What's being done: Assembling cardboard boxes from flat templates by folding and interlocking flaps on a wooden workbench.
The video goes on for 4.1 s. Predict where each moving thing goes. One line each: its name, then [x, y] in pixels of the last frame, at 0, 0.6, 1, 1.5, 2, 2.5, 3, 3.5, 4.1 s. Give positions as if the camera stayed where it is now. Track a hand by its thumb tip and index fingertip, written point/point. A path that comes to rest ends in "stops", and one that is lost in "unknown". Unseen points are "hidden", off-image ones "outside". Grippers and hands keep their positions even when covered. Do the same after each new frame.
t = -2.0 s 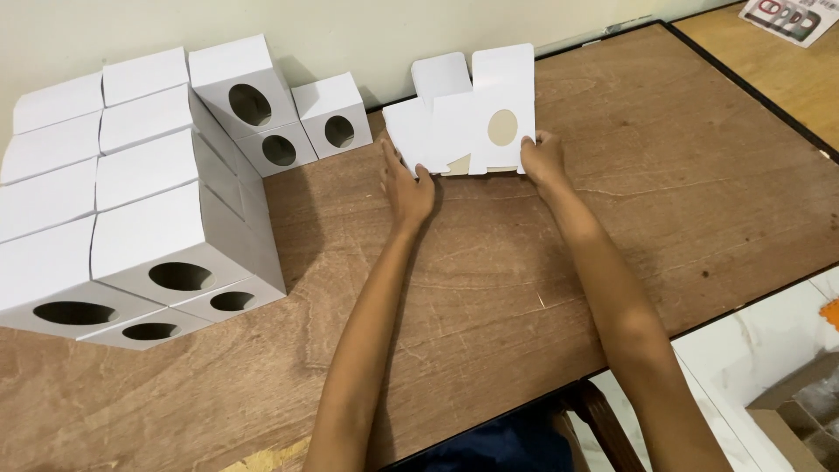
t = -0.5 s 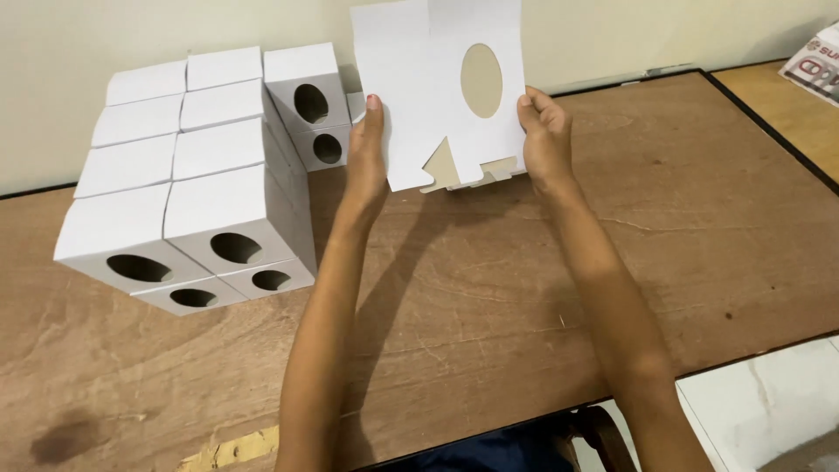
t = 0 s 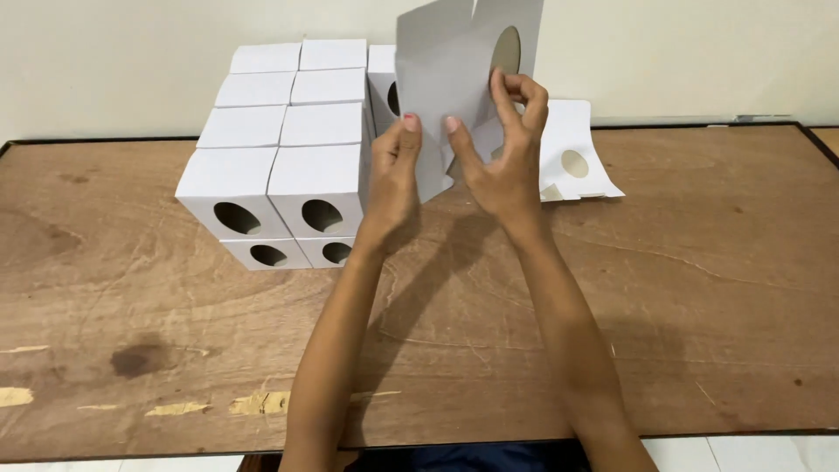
white cardboard box template with oval window: [461, 81] [475, 110] [458, 158] [470, 129] [457, 138] [457, 144] [457, 132] [461, 94] [467, 71]
left hand: [412, 116]/[419, 153] [452, 213]/[436, 100] [434, 233]/[391, 72] [411, 160]/[416, 134] [347, 102]/[358, 139] [340, 106]/[349, 147] [340, 103]/[344, 154] [342, 108]/[348, 155] [358, 117]/[362, 158]
right hand: [450, 121]/[498, 67] [438, 231]/[458, 101] [452, 274]/[442, 125] [474, 137]/[506, 113] [487, 117]/[505, 127] [550, 75]/[550, 114] [550, 71]/[557, 122] [566, 68]/[569, 125] [583, 64]/[585, 132]

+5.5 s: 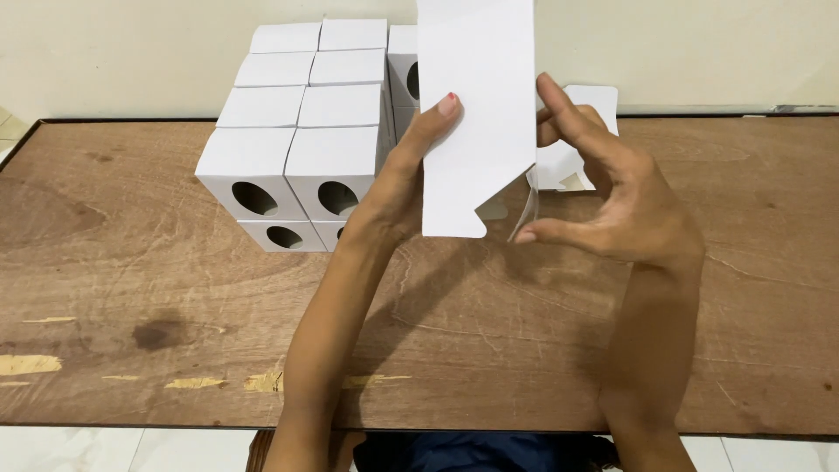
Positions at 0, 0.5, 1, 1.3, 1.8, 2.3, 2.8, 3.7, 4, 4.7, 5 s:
white cardboard box template with oval window: [480, 105] [561, 89] [617, 107] [578, 127] [460, 71] [512, 73] [505, 162] [503, 158] [504, 149] [505, 158] [503, 163]
left hand: [455, 101]/[500, 115] [531, 221]/[450, 47] [493, 129]/[495, 127] [543, 178]/[415, 82] [433, 111]/[431, 110] [464, 106]/[451, 100] [500, 134]/[504, 108] [494, 135]/[483, 150] [491, 137]/[479, 148] [495, 152]/[466, 167] [489, 147]/[466, 178]
right hand: [519, 244]/[547, 81] [584, 102]/[623, 73] [633, 88]/[626, 109] [550, 103]/[557, 95] [487, 147]/[518, 154] [486, 127]/[498, 118] [513, 117]/[520, 121] [505, 131]/[516, 148] [507, 137]/[526, 154] [504, 151]/[516, 167] [518, 150]/[528, 167]

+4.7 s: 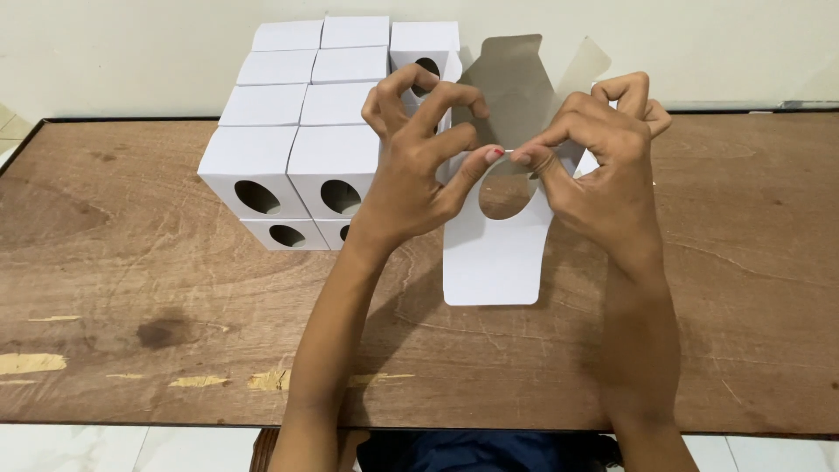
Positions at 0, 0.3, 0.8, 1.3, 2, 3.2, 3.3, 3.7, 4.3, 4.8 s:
white cardboard box template with oval window: [509, 155] [506, 159] [505, 164] [507, 174] [502, 191] [528, 93] [542, 95] [541, 123] [550, 116] [543, 117]
left hand: [498, 149]/[469, 164] [492, 144]/[469, 175] [475, 139]/[475, 176] [469, 140]/[445, 185] [458, 144]/[437, 182] [504, 176]/[461, 68] [518, 172]/[474, 80] [521, 187]/[470, 71] [532, 195]/[512, 103] [525, 198]/[499, 102]
right hand: [508, 147]/[519, 164] [521, 146]/[532, 164] [538, 153]/[560, 169] [563, 151]/[570, 184] [586, 174]/[576, 196] [617, 95]/[706, 67] [624, 84]/[753, 27] [617, 82]/[634, 81] [605, 94]/[648, 62] [595, 82]/[608, 31]

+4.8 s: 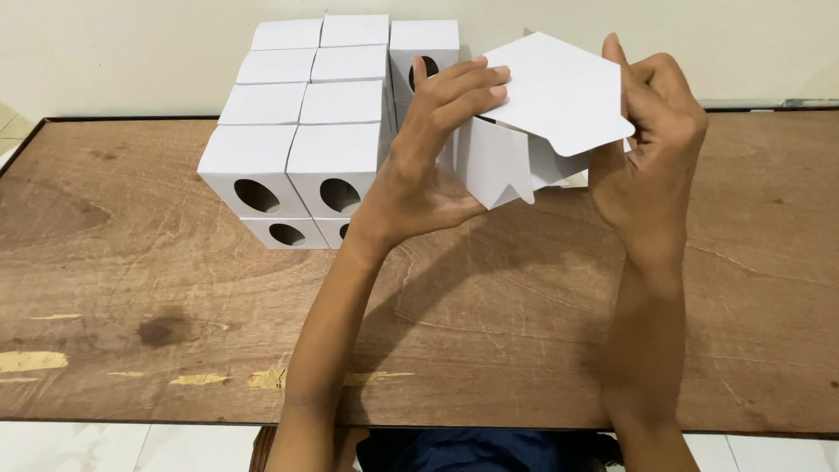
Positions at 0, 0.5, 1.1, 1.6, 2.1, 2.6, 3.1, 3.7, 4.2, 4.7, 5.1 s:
white cardboard box template with oval window: [544, 115] [546, 114] [537, 104] [529, 101] [515, 96] [508, 91] [519, 98] [527, 109] [541, 133] [546, 145] [551, 153]
left hand: [525, 197]/[499, 101] [523, 197]/[498, 100] [522, 186]/[478, 86] [515, 174]/[472, 80] [503, 165]/[455, 73] [490, 155]/[452, 71] [505, 173]/[466, 74] [509, 182]/[473, 79] [514, 213]/[499, 93] [512, 212]/[506, 100] [516, 220]/[500, 99]
right hand: [596, 80]/[609, 29] [602, 63]/[589, 76] [595, 84]/[591, 104] [604, 87]/[605, 147] [593, 96]/[586, 137] [585, 100]/[567, 104] [585, 109]/[580, 134] [591, 95]/[601, 148] [594, 86]/[604, 103] [627, 106]/[629, 53] [620, 89]/[609, 100]

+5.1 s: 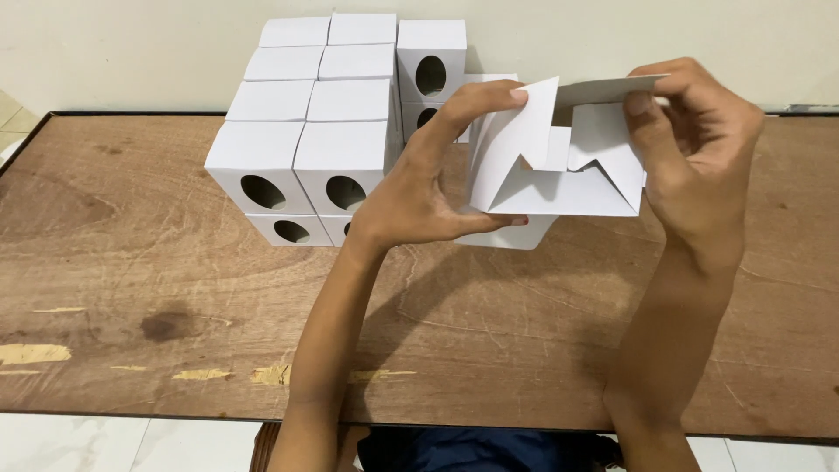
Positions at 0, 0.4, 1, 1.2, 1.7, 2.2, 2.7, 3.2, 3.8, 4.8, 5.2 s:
white cardboard box template with oval window: [561, 155] [555, 150] [569, 161] [570, 167] [562, 159] [538, 142] [531, 134] [534, 141] [535, 148] stops
left hand: [525, 220]/[513, 99] [518, 214]/[522, 103] [532, 225]/[546, 143] [533, 225]/[551, 151] [497, 164]/[533, 137] [495, 120]/[461, 91] [489, 120]/[479, 56] [481, 118]/[481, 64] [486, 118]/[484, 71] [489, 121]/[483, 70] [470, 114]/[479, 81]
right hand: [632, 92]/[620, 102] [573, 140]/[579, 96] [630, 86]/[612, 102] [637, 89]/[640, 147] [608, 107]/[612, 159] [572, 127]/[578, 159] [525, 148]/[546, 87] [527, 160]/[563, 77] [535, 127]/[526, 95] [549, 127]/[528, 102] [518, 130]/[512, 108]

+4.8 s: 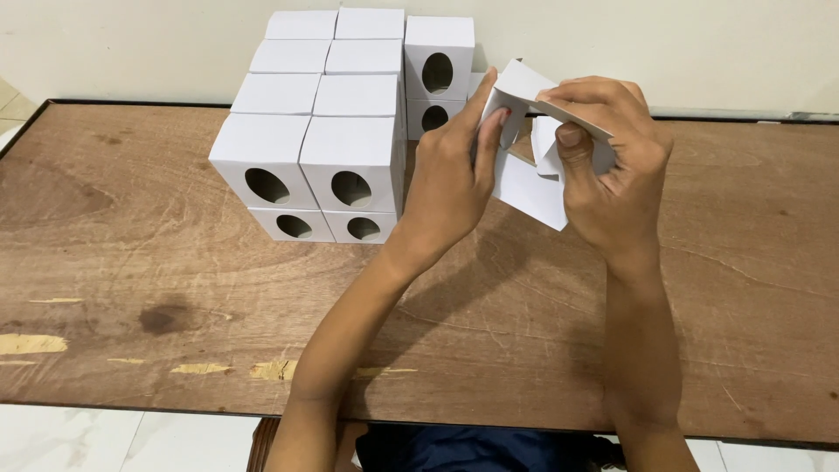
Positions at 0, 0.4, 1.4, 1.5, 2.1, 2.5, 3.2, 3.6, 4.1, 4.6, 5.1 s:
white cardboard box template with oval window: [544, 144] [541, 149] [557, 134] [557, 134] [570, 126] [559, 147] [557, 155] [569, 108] [574, 75] [534, 97] [532, 104]
left hand: [499, 120]/[495, 68] [480, 112]/[489, 80] [498, 122]/[503, 79] [499, 128]/[503, 83] [504, 131]/[506, 93] [530, 166]/[512, 65] [521, 218]/[515, 83] [521, 166]/[446, 45] [522, 133]/[470, 38] [491, 125]/[483, 43] [556, 161]/[570, 103]
right hand: [563, 127]/[540, 102] [529, 130]/[524, 108] [595, 103]/[578, 94] [598, 104]/[576, 98] [616, 102]/[591, 93] [621, 107]/[590, 95] [588, 145]/[594, 78] [602, 123]/[639, 63] [575, 102]/[653, 58] [534, 218]/[654, 43] [574, 131]/[624, 92]

